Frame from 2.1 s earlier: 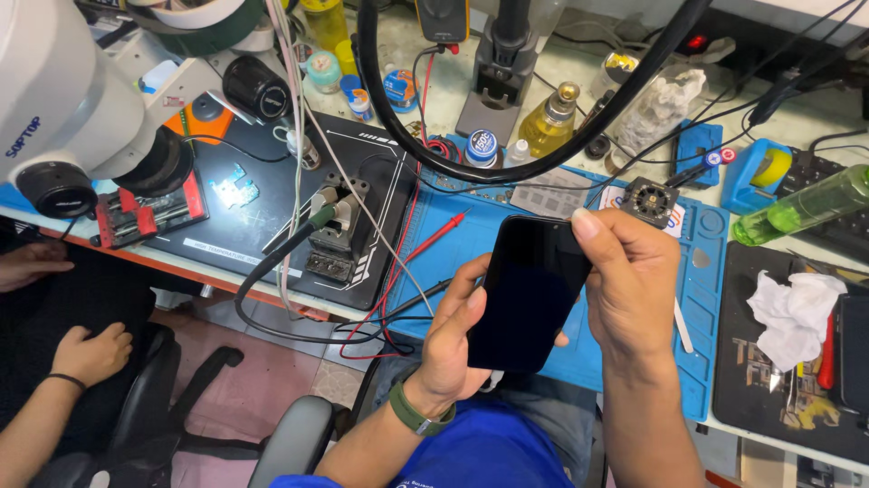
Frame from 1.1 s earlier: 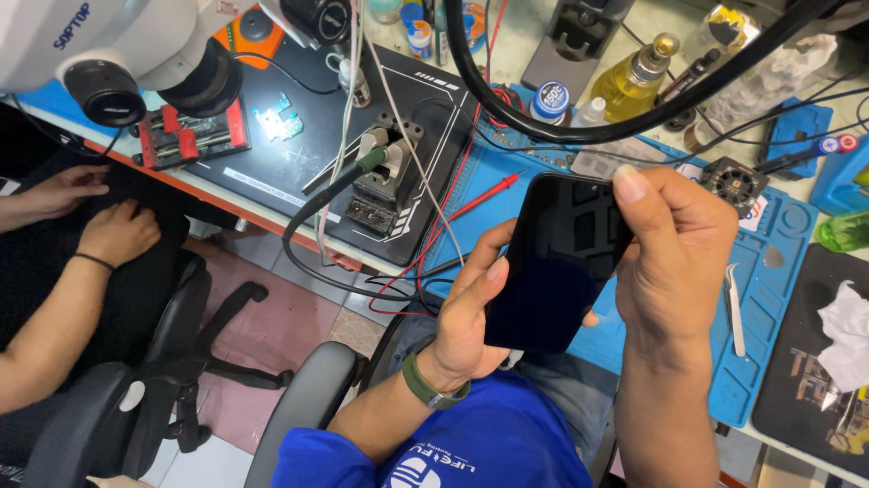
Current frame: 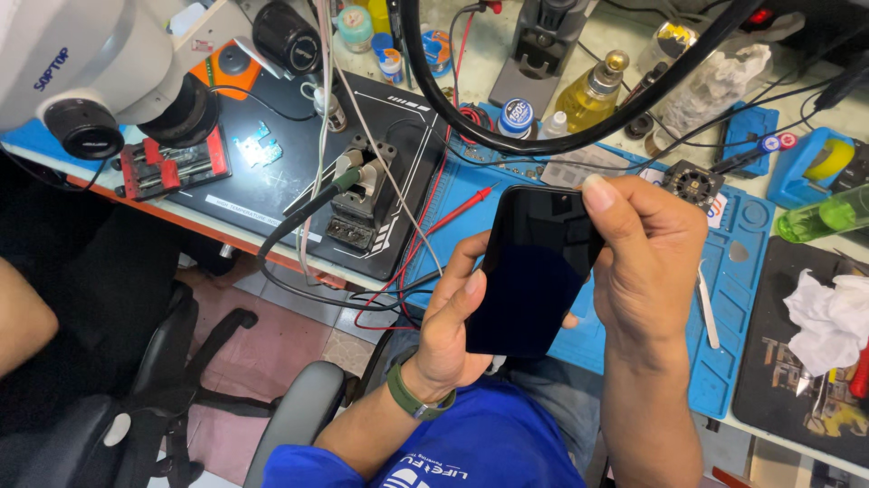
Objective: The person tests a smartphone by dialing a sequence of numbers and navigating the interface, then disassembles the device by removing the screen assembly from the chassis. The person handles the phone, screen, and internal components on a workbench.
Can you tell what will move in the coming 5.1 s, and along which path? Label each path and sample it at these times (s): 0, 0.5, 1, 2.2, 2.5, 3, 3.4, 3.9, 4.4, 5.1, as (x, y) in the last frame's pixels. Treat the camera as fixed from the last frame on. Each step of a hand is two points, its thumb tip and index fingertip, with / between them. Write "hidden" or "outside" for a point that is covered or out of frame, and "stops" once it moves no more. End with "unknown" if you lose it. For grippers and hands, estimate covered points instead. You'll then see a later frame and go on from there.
black smartphone: (531, 271) (522, 272) (524, 271) (550, 282) (538, 278) (524, 280) (528, 294) (526, 336) (520, 321) (510, 283)
left hand: (476, 278)/(508, 234) (468, 274)/(516, 226) (461, 271)/(503, 234) (486, 286)/(525, 241) (477, 284)/(520, 242) (464, 286)/(507, 247) (471, 303)/(507, 258) (460, 350)/(501, 296) (454, 324)/(501, 277) (443, 309)/(476, 275)
right hand: (597, 192)/(580, 203) (591, 193)/(571, 198) (543, 240)/(557, 196) (585, 232)/(584, 225) (570, 228)/(567, 215) (556, 236)/(555, 223) (567, 251)/(564, 238) (571, 288)/(570, 270) (560, 261)/(557, 246) (554, 231)/(557, 213)

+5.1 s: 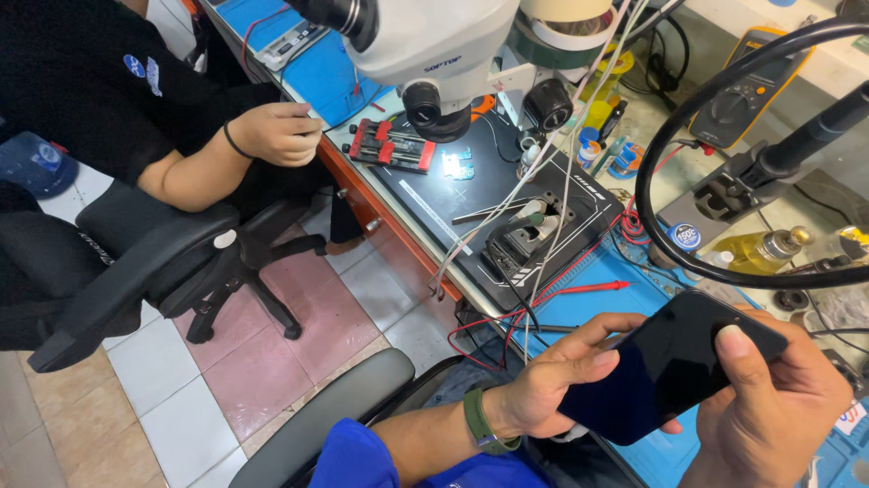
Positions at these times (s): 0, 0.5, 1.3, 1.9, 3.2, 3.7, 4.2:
black smartphone: (668, 366) (668, 362) (791, 404) (818, 435) (827, 426) (760, 370) (768, 379)
left hand: (607, 354)/(640, 343) (606, 350)/(640, 338) (723, 378)/(756, 365) (740, 399)/(804, 373) (750, 390)/(789, 372) (717, 340)/(749, 324) (711, 346)/(751, 329)
right hand: (729, 343)/(736, 329) (733, 339)/(733, 328) outside outside outside (756, 439)/(752, 416) outside/(778, 472)

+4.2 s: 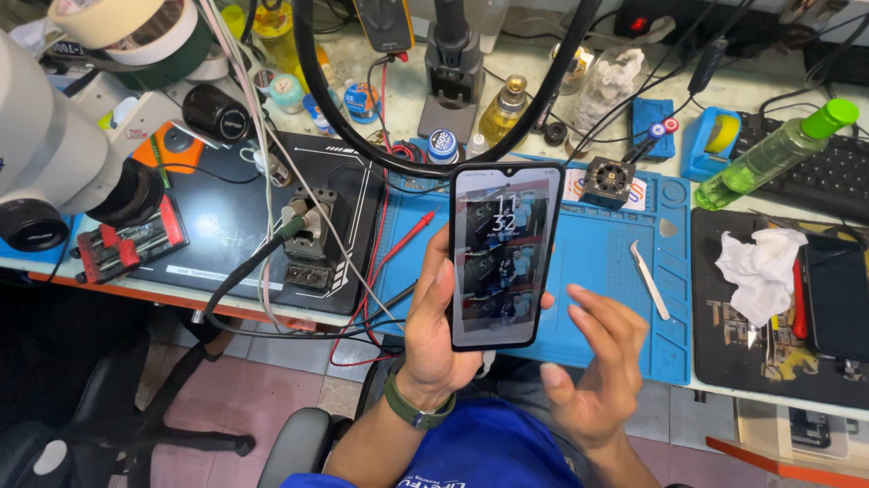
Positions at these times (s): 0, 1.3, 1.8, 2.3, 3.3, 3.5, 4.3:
right hand: (542, 367)/(565, 314) (490, 378)/(509, 336) (571, 413)/(605, 360) unknown

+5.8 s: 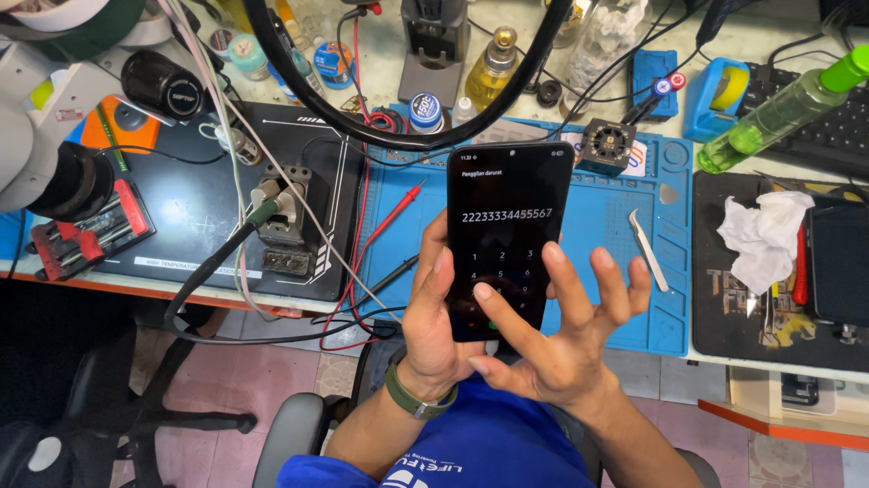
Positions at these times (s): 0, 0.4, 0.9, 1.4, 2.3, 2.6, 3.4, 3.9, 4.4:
black smartphone: (505, 241) (505, 241) (508, 246) (508, 248) (506, 247) (506, 247) (515, 260) (522, 264) (521, 255)
left hand: (437, 253)/(470, 201) (438, 252)/(478, 202) (440, 255)/(478, 201) (441, 259)/(478, 208) (439, 256)/(473, 206) (441, 255)/(475, 204) (449, 267)/(481, 217) (459, 273)/(487, 223) (454, 265)/(490, 211)
right hand: (471, 359)/(481, 292) (498, 348)/(512, 290) (488, 344)/(509, 284) (477, 340)/(496, 267) (475, 338)/(491, 285) (510, 322)/(521, 281) (531, 302)/(554, 232) (547, 281)/(578, 210) (546, 329)/(567, 274)

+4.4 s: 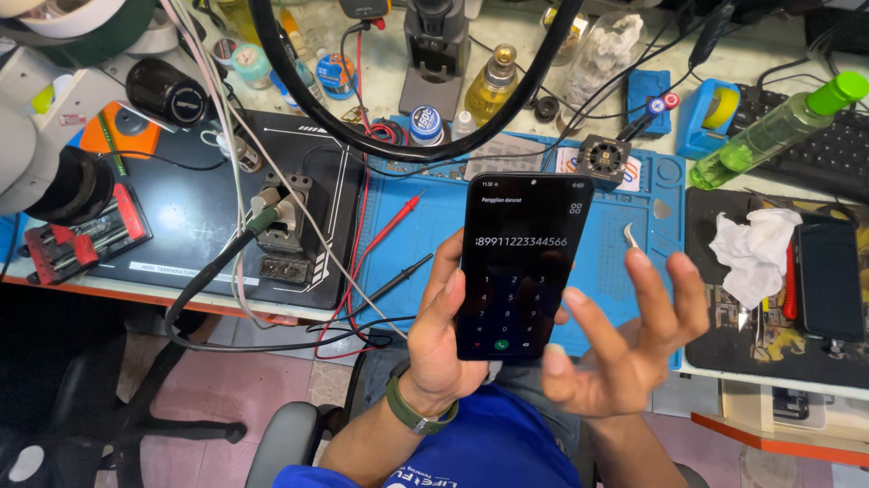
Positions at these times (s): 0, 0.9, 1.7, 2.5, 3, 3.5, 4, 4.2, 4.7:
left hand: (454, 276)/(490, 223) (457, 274)/(487, 226) (454, 271)/(489, 223) (450, 269)/(489, 219) (451, 269)/(486, 221) (455, 265)/(494, 213) (461, 262)/(490, 215) (463, 261)/(492, 214) (463, 254)/(496, 206)
right hand: (544, 341)/(565, 287) (517, 339)/(536, 288) (521, 345)/(534, 305) (516, 355)/(524, 317) (483, 377)/(488, 336) (517, 369)/(529, 330) (526, 372)/(559, 304) (545, 380)/(550, 287) (589, 379)/(571, 318)

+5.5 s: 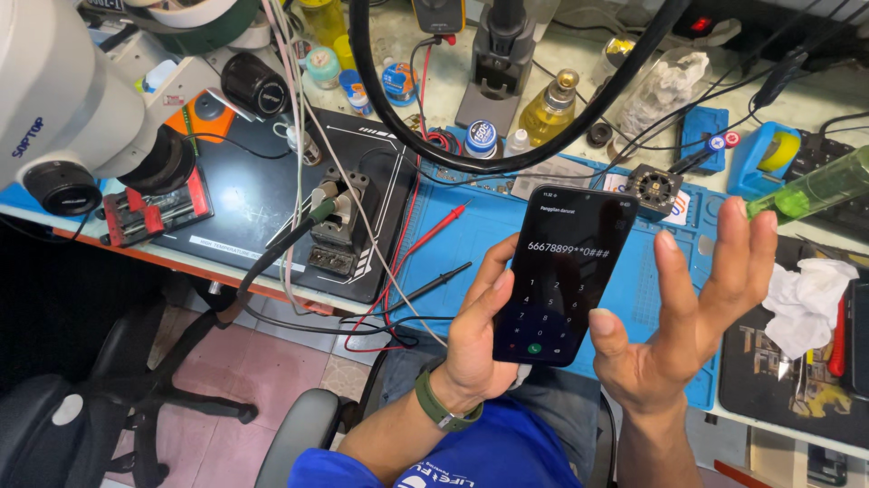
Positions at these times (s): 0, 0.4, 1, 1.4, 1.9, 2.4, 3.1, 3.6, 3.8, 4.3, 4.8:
black smartphone: (561, 277) (563, 278) (566, 278) (562, 268) (528, 262) (530, 270) (540, 271) (545, 276) stops
left hand: (506, 276)/(533, 236) (506, 275)/(535, 237) (511, 273)/(542, 235) (503, 265)/(535, 229) (470, 263)/(504, 222) (470, 274)/(501, 232) (476, 275)/(511, 230) (483, 278)/(512, 236) (487, 280)/(516, 238) (486, 270)/(521, 229) (486, 275)/(522, 232)
right hand: (596, 308)/(661, 234) (598, 312)/(668, 238) (638, 326)/(674, 264) (628, 312)/(661, 261) (575, 316)/(608, 261) (528, 307)/(575, 232) (594, 322)/(640, 271) (577, 320)/(631, 248) (579, 304)/(631, 227) (606, 377)/(588, 327) (596, 359)/(600, 315)

